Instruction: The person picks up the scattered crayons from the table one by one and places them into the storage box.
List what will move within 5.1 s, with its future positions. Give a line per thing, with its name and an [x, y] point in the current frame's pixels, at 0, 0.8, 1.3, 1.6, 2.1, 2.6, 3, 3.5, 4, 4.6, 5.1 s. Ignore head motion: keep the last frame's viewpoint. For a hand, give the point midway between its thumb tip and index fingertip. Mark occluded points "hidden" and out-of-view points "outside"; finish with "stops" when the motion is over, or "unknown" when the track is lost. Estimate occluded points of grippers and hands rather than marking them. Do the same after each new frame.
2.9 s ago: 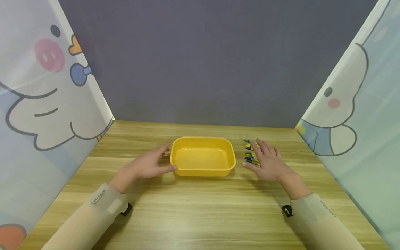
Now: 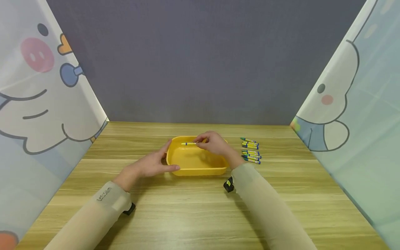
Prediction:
yellow-wrapped crayon with pale tip: [189, 144] [183, 154] stops
yellow-wrapped dark green crayon: [252, 160] [252, 160] [252, 160] [252, 160] [252, 160] [252, 160] [252, 160] [252, 162] [252, 163] [244, 149] [217, 143]
right hand: [194, 145] [186, 156] [185, 154] [186, 153] [186, 151] [206, 142] [242, 153] [257, 165] [258, 167] [251, 152] [222, 146]

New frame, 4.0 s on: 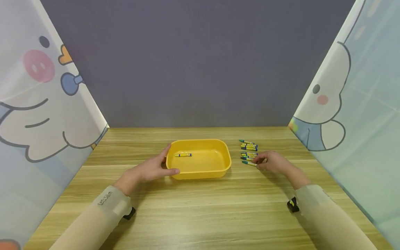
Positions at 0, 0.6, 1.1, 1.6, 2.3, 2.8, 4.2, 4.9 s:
yellow-wrapped dark green crayon: [250, 164] [242, 150] [215, 145] [191, 150] [183, 157] stops
right hand: [257, 168] [249, 154] [221, 148] [195, 152] [185, 159] [185, 159] [246, 147] [260, 154]

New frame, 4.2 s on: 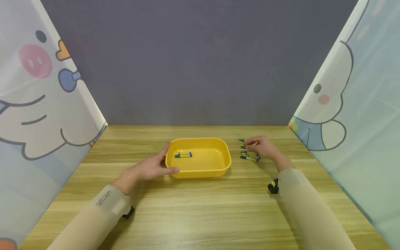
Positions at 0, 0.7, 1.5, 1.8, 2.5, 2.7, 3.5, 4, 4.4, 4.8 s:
yellow-wrapped light blue crayon: [249, 153] [254, 152] [249, 145] [227, 141] [189, 151] [184, 152] [182, 157] stops
right hand: [246, 147] [260, 153] [254, 145] [232, 142] [192, 151] [186, 153] [183, 159] [183, 158] [191, 149] [226, 147]

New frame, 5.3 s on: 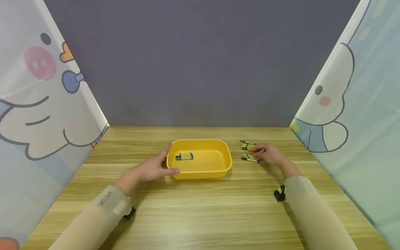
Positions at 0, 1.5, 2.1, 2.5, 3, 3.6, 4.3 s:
yellow-wrapped yellow crayon: [250, 156] [239, 144] [195, 148] [183, 157] [183, 161] stops
right hand: [253, 154] [244, 145] [199, 149] [185, 158] [185, 162] [192, 152] [246, 152]

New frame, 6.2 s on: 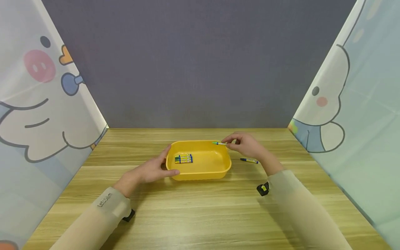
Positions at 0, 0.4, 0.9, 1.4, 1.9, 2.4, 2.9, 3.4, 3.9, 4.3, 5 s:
yellow-wrapped light green crayon: [221, 144] [195, 151] [184, 160] stops
yellow-wrapped dark blue crayon: [249, 160] [249, 160] [249, 160] [249, 160] [249, 160] [249, 160] [249, 161] [249, 161] [244, 152] [231, 145] [195, 156]
right hand: [225, 146] [199, 152] [184, 162] [183, 165] [184, 166] [184, 165] [219, 151] [252, 163] [249, 155] [236, 148] [198, 158]

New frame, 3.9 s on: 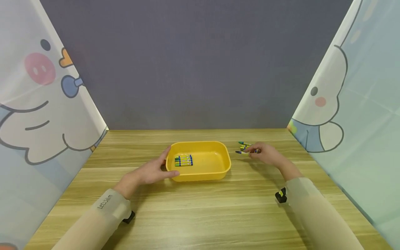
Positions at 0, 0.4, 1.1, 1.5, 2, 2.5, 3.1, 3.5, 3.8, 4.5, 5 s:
yellow-wrapped dark blue crayon: [244, 153] [231, 146] [195, 156] [183, 165] stops
right hand: [248, 155] [235, 149] [198, 159] [185, 167] [185, 168] [184, 169] [188, 162] [216, 148] [244, 147] [253, 153] [254, 156]

